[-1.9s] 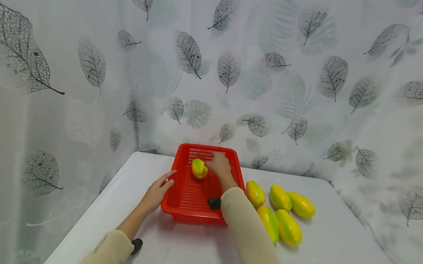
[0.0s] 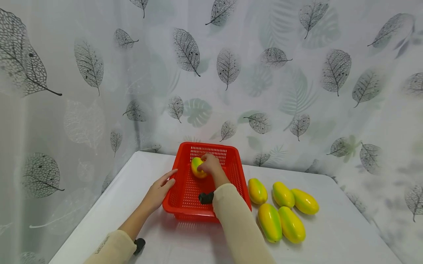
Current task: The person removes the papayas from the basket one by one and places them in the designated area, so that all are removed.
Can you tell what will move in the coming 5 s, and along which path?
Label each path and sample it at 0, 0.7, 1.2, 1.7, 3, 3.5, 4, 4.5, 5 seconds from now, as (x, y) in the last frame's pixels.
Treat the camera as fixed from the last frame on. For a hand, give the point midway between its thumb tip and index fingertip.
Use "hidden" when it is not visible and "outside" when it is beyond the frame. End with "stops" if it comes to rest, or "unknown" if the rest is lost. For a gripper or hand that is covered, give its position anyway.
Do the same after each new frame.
yellow-green papaya: (198, 167) (201, 166) (202, 165) (204, 163) (210, 165) (215, 166) (221, 170) (229, 174) (236, 177)
right hand: (201, 164) (204, 162) (205, 162) (207, 160) (213, 162) (218, 164) (224, 167) (231, 170) (239, 174)

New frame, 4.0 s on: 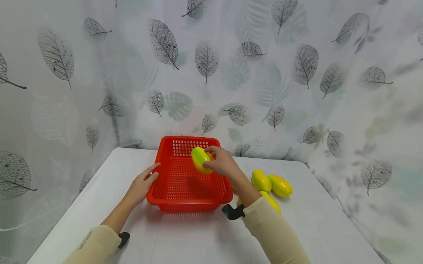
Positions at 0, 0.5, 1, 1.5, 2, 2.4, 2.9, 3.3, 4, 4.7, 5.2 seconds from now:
yellow-green papaya: (202, 161) (209, 163) (216, 166) (226, 168) (235, 172) (242, 175) (255, 179) (263, 184) (283, 194) (289, 201) (290, 205)
right hand: (205, 158) (212, 161) (219, 163) (229, 166) (238, 169) (246, 172) (259, 178) (267, 183) (288, 191) (294, 199) (294, 203)

